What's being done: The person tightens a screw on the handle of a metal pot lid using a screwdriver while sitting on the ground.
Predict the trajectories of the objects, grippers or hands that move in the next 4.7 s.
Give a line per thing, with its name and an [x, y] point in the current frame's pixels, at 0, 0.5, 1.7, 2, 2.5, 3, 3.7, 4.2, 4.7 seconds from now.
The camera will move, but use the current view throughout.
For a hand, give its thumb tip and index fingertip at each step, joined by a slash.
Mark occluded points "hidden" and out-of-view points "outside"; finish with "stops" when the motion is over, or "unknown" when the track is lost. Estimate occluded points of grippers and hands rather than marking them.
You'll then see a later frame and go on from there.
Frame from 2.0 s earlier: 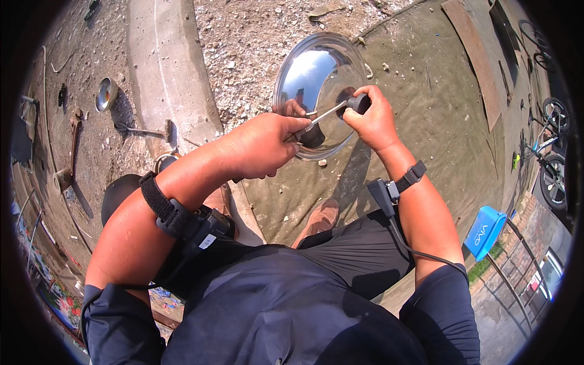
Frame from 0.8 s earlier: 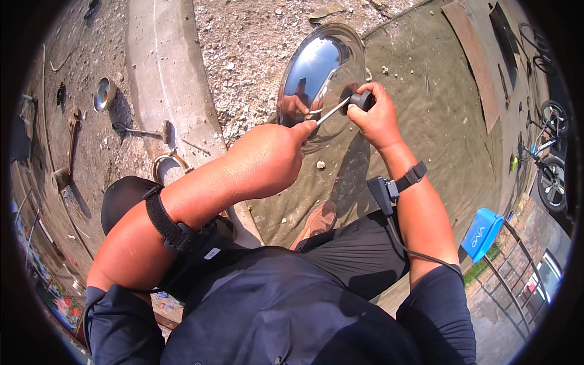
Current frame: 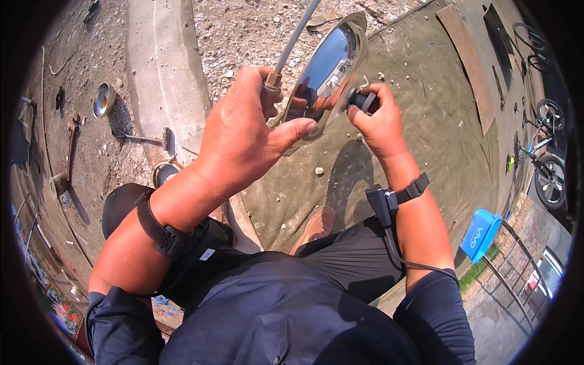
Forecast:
steel and glass pot lid: [328, 84] [330, 85] [413, 120] [410, 122] [400, 123] [395, 124] [394, 128] [397, 127] [400, 125]
flathead screwdriver: [277, 71] [283, 81] [318, 118] [318, 122] [312, 118] [311, 118] [305, 132] [304, 122] [308, 119]
left hand: [300, 121]/[273, 86] [304, 128]/[286, 98] [265, 134]/[302, 118] [265, 134]/[299, 118] [261, 132]/[293, 113] [263, 128]/[294, 110] [267, 153]/[286, 126] [262, 129]/[271, 115] [266, 132]/[277, 113]
right hand: [349, 108]/[362, 95] [350, 112]/[358, 94] [418, 120]/[407, 95] [416, 121]/[404, 96] [416, 112]/[394, 96] [398, 129]/[389, 102] [402, 131]/[385, 103] [399, 131]/[387, 104] [402, 128]/[393, 99]

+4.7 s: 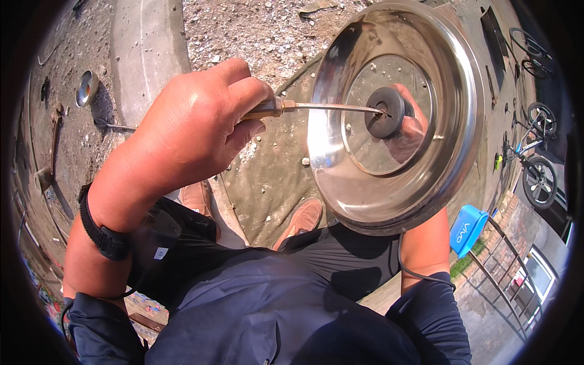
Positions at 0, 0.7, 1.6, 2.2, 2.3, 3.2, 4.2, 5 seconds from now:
steel and glass pot lid: [393, 116] [388, 122] [395, 121] [399, 122] [399, 121] [406, 117] [403, 120] [357, 122]
flathead screwdriver: [297, 106] [294, 107] [295, 102] [299, 132] [296, 122] [297, 116] [299, 114] [271, 125]
left hand: [250, 119]/[263, 98] [245, 116]/[260, 95] [247, 109]/[260, 90] [270, 144]/[263, 139] [263, 133]/[261, 120] [256, 134]/[264, 110] [259, 127]/[270, 104] [257, 140]/[253, 122]
right hand: [396, 120]/[387, 89] [388, 125]/[377, 97] [403, 124]/[390, 97] [400, 126]/[390, 99] [401, 126]/[392, 97] [408, 119]/[395, 89] [413, 120]/[388, 88] [377, 126]/[370, 103]

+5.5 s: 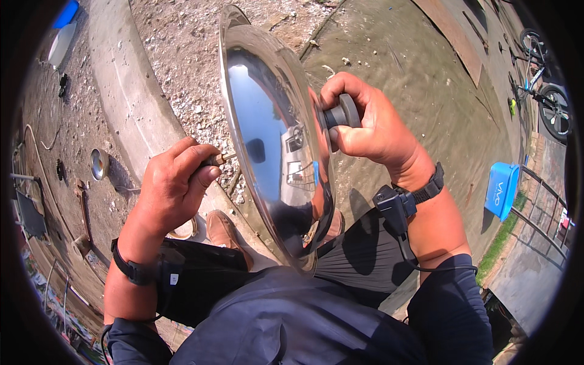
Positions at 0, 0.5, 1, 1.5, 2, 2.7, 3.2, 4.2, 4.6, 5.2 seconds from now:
steel and glass pot lid: [281, 141] [265, 151] [272, 100] [263, 103] [260, 103] [267, 100] [261, 100] [246, 111] [290, 100] [280, 151]
flathead screwdriver: [222, 159] [217, 150] [211, 139] [198, 127] [201, 127] [217, 125] [211, 120] [172, 119] [257, 163] [347, 232]
black round knob cap: [349, 111] [343, 118] [342, 92] [326, 105] [323, 110] [325, 111] [315, 113] [306, 124] hidden hidden
left hand: [214, 174]/[215, 157] [222, 176]/[230, 176] [250, 218]/[227, 147] [235, 157]/[215, 135] [236, 160]/[216, 136] [245, 168]/[226, 134] [237, 166]/[218, 135] [216, 153]/[200, 131] [252, 178]/[241, 163] [311, 233]/[303, 219]
right hand: [332, 134]/[326, 107] [332, 142]/[320, 117] [321, 107]/[320, 89] [307, 127]/[311, 95] [307, 133]/[311, 100] [311, 132]/[310, 101] [302, 121]/[302, 98] [306, 98]/[286, 113] [288, 148]/[275, 132] [270, 177]/[260, 151]

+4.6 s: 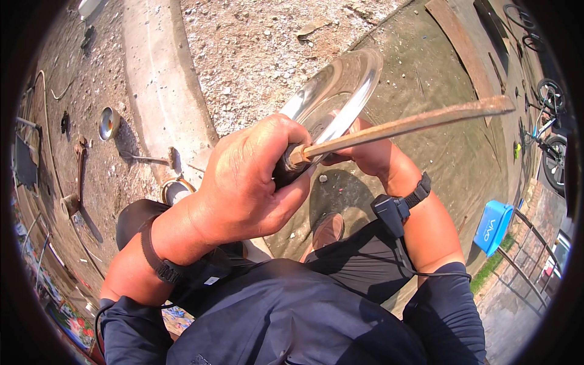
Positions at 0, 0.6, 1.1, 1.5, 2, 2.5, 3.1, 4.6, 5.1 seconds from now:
steel and glass pot lid: [333, 102] [309, 148] [314, 143] [357, 129] [372, 153] [363, 163] [363, 162] [363, 166] [364, 155]
flathead screwdriver: [315, 151] [375, 230] [372, 229] [259, 115] [287, 157] [294, 166] [295, 167] [300, 170] [300, 175]
left hand: [302, 164]/[304, 147] [339, 228]/[337, 213] [349, 245]/[340, 210] [240, 156]/[248, 106] [244, 176]/[268, 150] [255, 178]/[277, 157] [258, 177]/[279, 158] [257, 184]/[279, 163] [274, 192]/[281, 181]
right hand: [323, 146]/[310, 129] [295, 170]/[288, 145] [303, 167]/[297, 141] [336, 141]/[336, 116] [353, 163]/[353, 143] [350, 172]/[352, 158] [349, 171]/[352, 158] [350, 170]/[354, 158] [356, 156]/[358, 144]

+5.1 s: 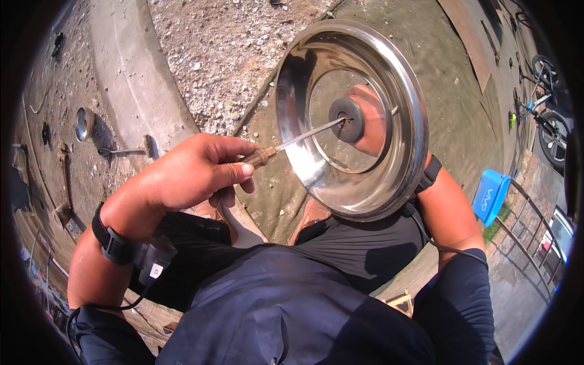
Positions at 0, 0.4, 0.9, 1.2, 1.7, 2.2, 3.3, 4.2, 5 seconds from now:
steel and glass pot lid: [351, 120] [392, 47] [401, 50] [402, 50] [413, 44] [419, 48] [390, 25] [263, 54] [294, 72]
flathead screwdriver: [278, 148] [200, 49] [279, 51] [286, 45] [279, 54] [269, 79] [215, 26] [143, 8] [167, 36]
black round knob cap: hidden [366, 81] [318, 68] [314, 75] [299, 101] [283, 113] [281, 154] stops
left hand: [248, 171]/[258, 157] [230, 80]/[222, 86] [345, 78]/[332, 69] [344, 93]/[328, 65] [324, 117]/[301, 89] [304, 126]/[276, 110] [230, 72]/[218, 50] [174, 27]/[175, 27] [190, 51]/[197, 58]
right hand: [343, 122]/[344, 109] [365, 64]/[349, 64] [342, 58]/[306, 53] [351, 58]/[302, 57] [410, 45]/[350, 29] [422, 48]/[363, 27] [381, 48]/[339, 61] [376, 41]/[308, 100] [300, 85]/[343, 44]

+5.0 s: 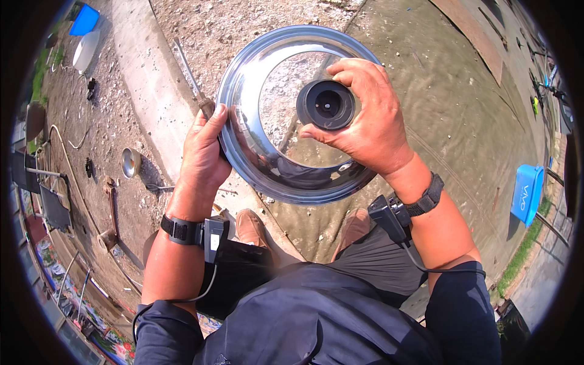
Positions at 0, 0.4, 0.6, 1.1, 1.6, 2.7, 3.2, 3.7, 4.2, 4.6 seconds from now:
steel and glass pot lid: [304, 114] [314, 114] [330, 103] [416, 76] [397, 82] [391, 88] [281, 149] [305, 156] [304, 174] [303, 169]
flathead screwdriver: [198, 95] [238, 170] [264, 134] [318, 121] [322, 122] [314, 122] [257, 150] [257, 166] [256, 175] [261, 156]
left hand: [219, 106]/[227, 110] [252, 134]/[256, 128] [273, 158]/[270, 133] [264, 169]/[279, 132] [271, 167]/[282, 134] [271, 160]/[275, 136] [242, 155]/[242, 142] [251, 171]/[257, 160] [254, 172]/[264, 164] [261, 157]/[272, 152]
right hand: [309, 125]/[334, 84] [336, 103]/[364, 74] [377, 73]/[384, 70] [433, 65]/[408, 60] [425, 68]/[395, 63] [420, 70]/[386, 64] [345, 146]/[368, 115] [338, 173]/[371, 119] [339, 187]/[373, 130] [337, 180]/[372, 128]

